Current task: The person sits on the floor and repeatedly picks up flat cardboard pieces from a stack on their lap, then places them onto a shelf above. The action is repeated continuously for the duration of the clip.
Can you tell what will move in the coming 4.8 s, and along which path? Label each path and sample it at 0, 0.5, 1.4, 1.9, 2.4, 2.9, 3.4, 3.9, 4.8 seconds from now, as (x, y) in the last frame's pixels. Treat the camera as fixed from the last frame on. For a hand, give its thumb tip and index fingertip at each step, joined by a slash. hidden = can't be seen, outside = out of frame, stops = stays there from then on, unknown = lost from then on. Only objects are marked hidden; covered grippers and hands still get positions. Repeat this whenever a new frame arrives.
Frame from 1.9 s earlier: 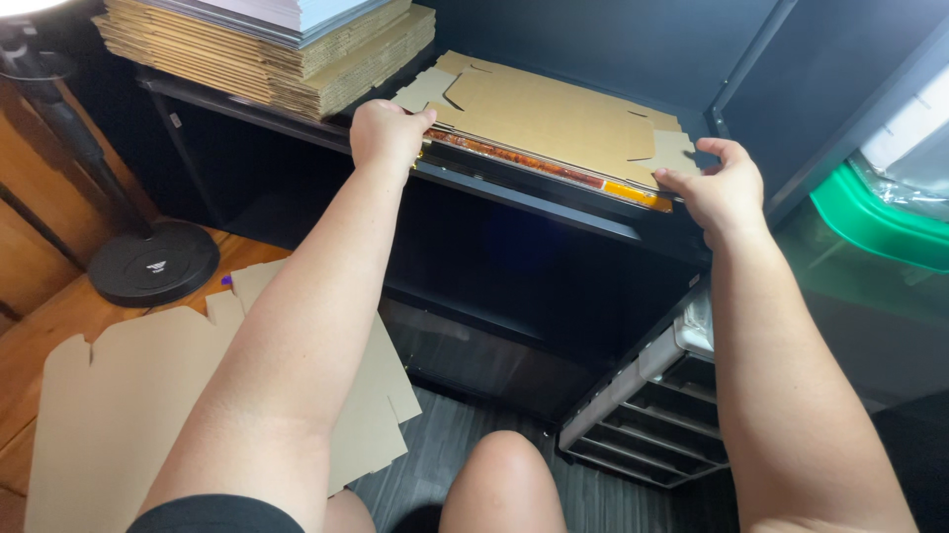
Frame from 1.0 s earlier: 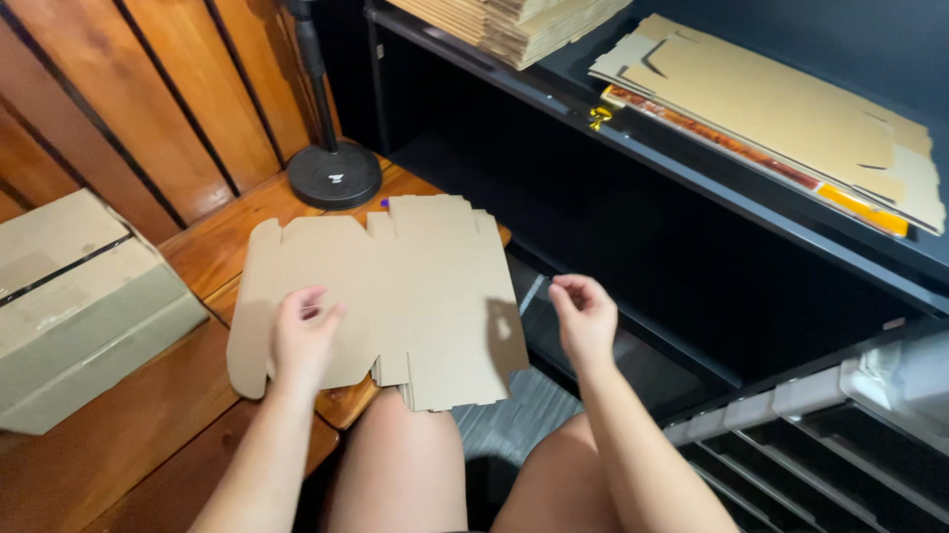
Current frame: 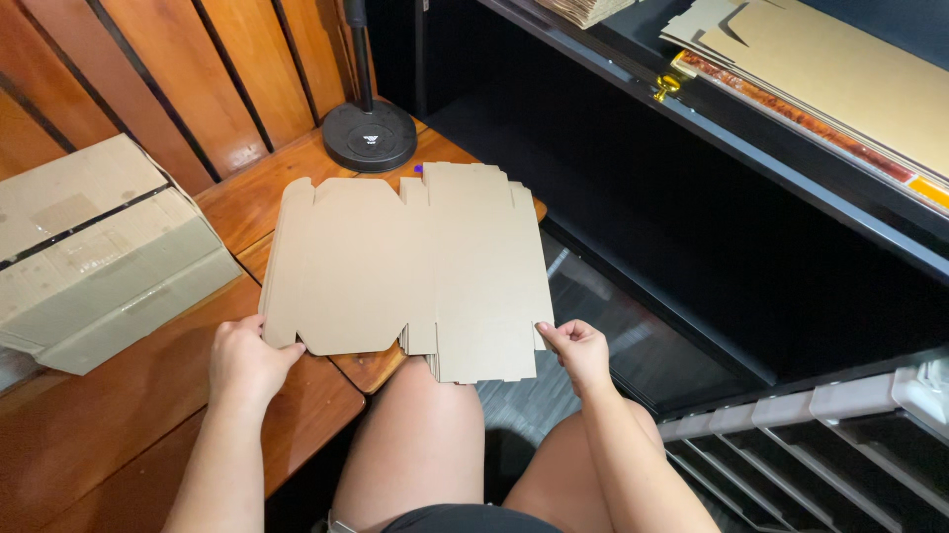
flat cardboard box blank: (411, 268) (413, 268) (417, 269) (420, 268) (421, 268) (425, 268) stops
left hand: (301, 349)/(258, 322) (296, 348)/(257, 322) (300, 342)/(261, 317) (272, 304)/(267, 311) (280, 302)/(271, 311) (296, 300)/(278, 303) (308, 309)/(280, 303) stops
right hand: (541, 324)/(554, 338) (541, 323)/(556, 335) (543, 324)/(557, 318) (542, 323)/(558, 314) (548, 320)/(560, 312) (554, 316)/(565, 310) (561, 314)/(569, 310) (561, 316)/(570, 312) (574, 312)/(576, 308)

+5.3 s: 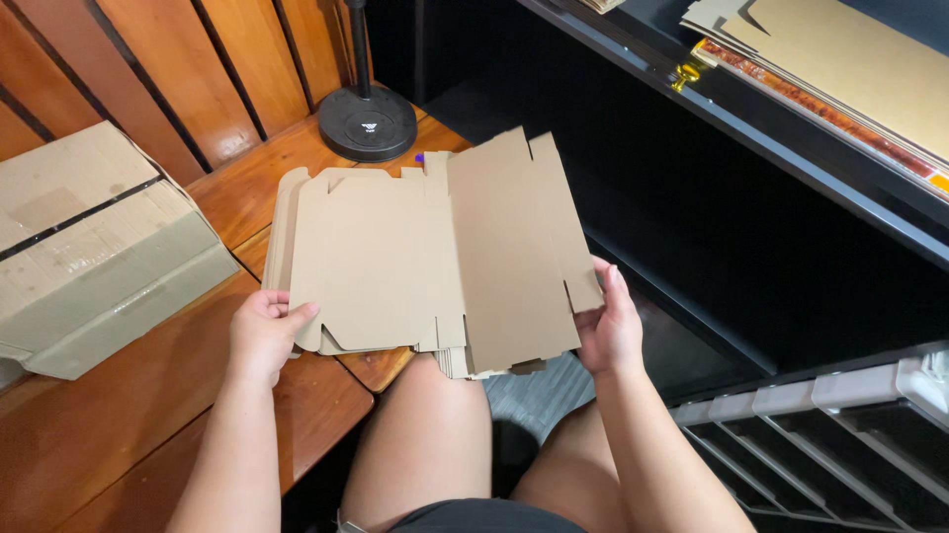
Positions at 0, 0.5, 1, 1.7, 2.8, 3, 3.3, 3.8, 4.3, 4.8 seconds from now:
flat cardboard box blank: (442, 259) (413, 254) (394, 268) (407, 287) (419, 202) (414, 195) (409, 212) (444, 220) (632, 112) (919, 9)
left hand: (310, 305)/(286, 299) (294, 293)/(292, 299) (301, 296)/(288, 301) (346, 292)/(339, 285) (403, 227)/(369, 233) (406, 237)/(372, 241) (411, 253)/(379, 258) (339, 285)/(330, 263) (502, 226)/(497, 171) (810, 23)/outside
right hand: (611, 268)/(591, 257) (474, 266)/(445, 259) (451, 291)/(468, 259) (485, 312)/(489, 276) (520, 313)/(541, 298) (489, 306)/(506, 278) (485, 305)/(508, 272) (548, 312)/(564, 269) (820, 287)/(862, 238) outside

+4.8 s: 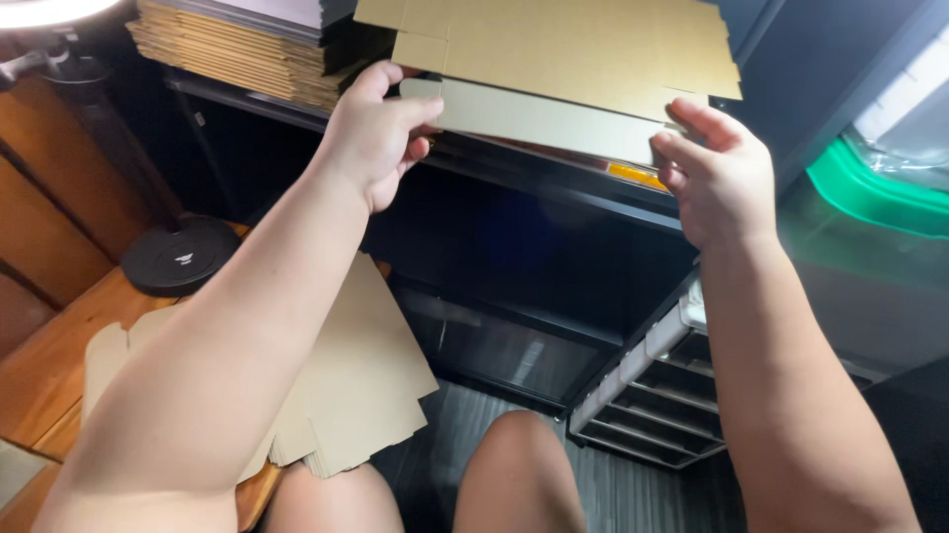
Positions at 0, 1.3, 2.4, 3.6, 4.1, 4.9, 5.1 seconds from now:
flat cardboard box blank: (549, 67) (564, 102) (561, 103) (523, 125) stops
flat cardboard box blank: (311, 378) (311, 378) (311, 378) (311, 378) (120, 418) (121, 409) (112, 411)
left hand: (437, 103)/(415, 68) (460, 95)/(458, 95) (450, 96)/(452, 100) (150, 519)/(79, 502) (151, 525)/(85, 512) (140, 527)/(88, 522) (139, 525)/(85, 519)
right hand: (658, 134)/(675, 105) (645, 137)/(658, 110) (651, 126)/(678, 102) (426, 364)/(435, 382) (418, 374)/(437, 387) (421, 373)/(435, 380) (421, 374)/(432, 375)

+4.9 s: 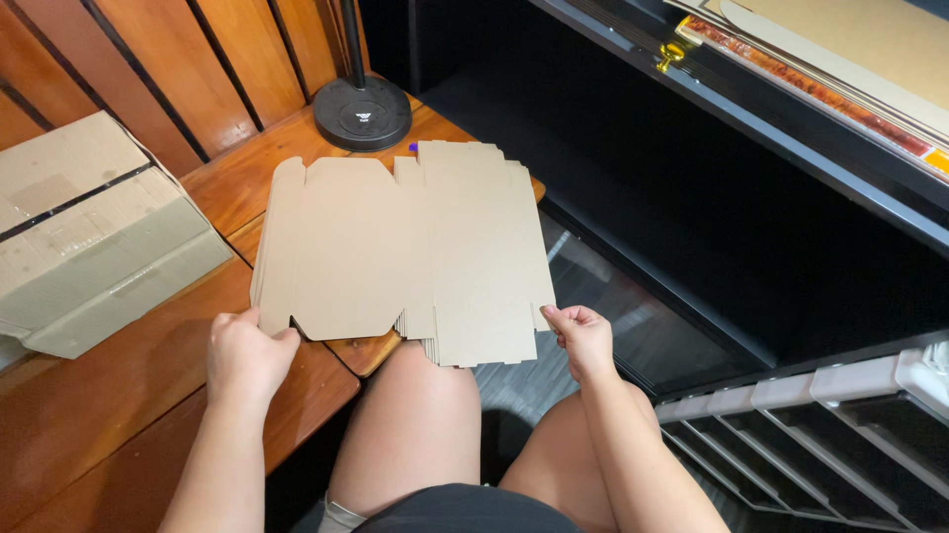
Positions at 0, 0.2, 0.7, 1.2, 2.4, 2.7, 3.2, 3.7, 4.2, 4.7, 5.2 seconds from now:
flat cardboard box blank: (405, 250) (405, 251) (405, 249) (410, 251) (412, 246) (469, 230) (502, 250) (507, 252) (511, 251) (475, 205) (457, 214)
left hand: (289, 338)/(254, 317) (290, 337)/(254, 315) (293, 332)/(259, 314) (277, 305)/(258, 308) (271, 266)/(263, 259) (440, 254)/(467, 237) (494, 334)/(495, 309) (466, 264)/(435, 239) (476, 258)/(463, 243) (477, 250)/(454, 238) (457, 250)/(433, 236)
right hand: (547, 306)/(558, 318) (546, 307)/(556, 312) (546, 305)/(557, 308) (557, 302)/(565, 305) (541, 315)/(564, 283) (547, 313)/(563, 283) (555, 309)/(558, 295) (553, 302)/(558, 291) (566, 294)/(573, 286) (529, 293)/(540, 279) (533, 289)/(543, 287)

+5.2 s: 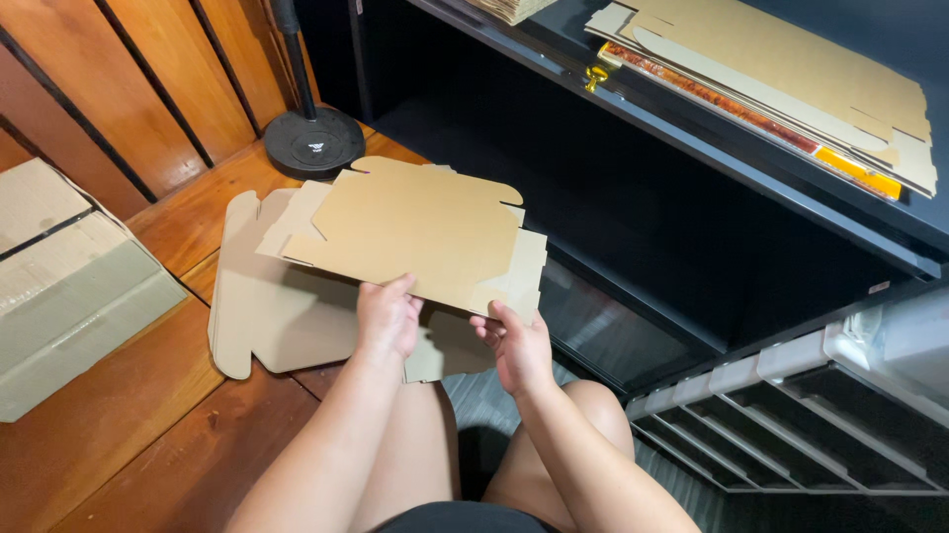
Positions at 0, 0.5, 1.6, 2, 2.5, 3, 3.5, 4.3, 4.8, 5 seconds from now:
flat cardboard box blank: (412, 237) (414, 237) (780, 23) (782, 35) (768, 54) (767, 62) (752, 68) stops
left hand: (418, 271)/(393, 260) (334, 282)/(314, 260) (616, 11)/(613, 23) (643, 3)/(636, 9) (642, 19)/(619, 20) (637, 33)/(609, 37) (563, 144)/(531, 124) (250, 350)/(206, 337) (263, 377)/(208, 350) (261, 374)/(211, 351)
right hand: (494, 303)/(504, 300) (522, 304)/(534, 290) outside (937, 125)/outside (915, 131)/(942, 126) (907, 147)/(940, 143) (890, 173)/(880, 160) (528, 313)/(523, 322) (507, 321)/(520, 336) (506, 323)/(520, 337)

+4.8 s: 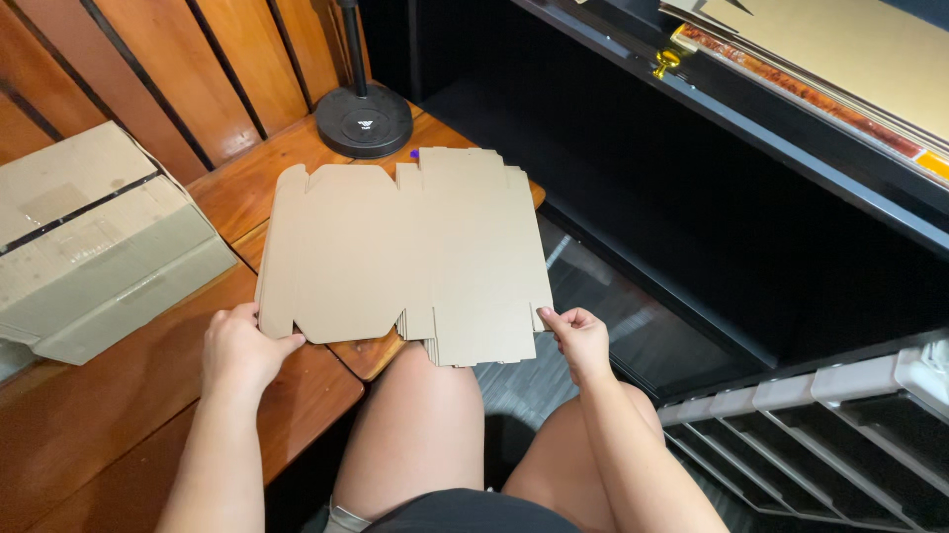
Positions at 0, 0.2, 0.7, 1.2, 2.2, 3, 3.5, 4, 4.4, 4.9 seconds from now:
flat cardboard box blank: (405, 255) (406, 255) (404, 254) (406, 254) (426, 252) (447, 253) stops
left hand: (304, 341)/(254, 311) (302, 338)/(257, 312) (295, 334)/(256, 316) (304, 333)/(260, 314) (301, 298)/(287, 285) (326, 308)/(303, 277) stops
right hand: (544, 309)/(556, 325) (542, 310)/(555, 326) (544, 308)/(556, 321) (546, 310)/(560, 311) (575, 297)/(579, 293) (591, 296)/(595, 292) (585, 300)/(595, 295) stops

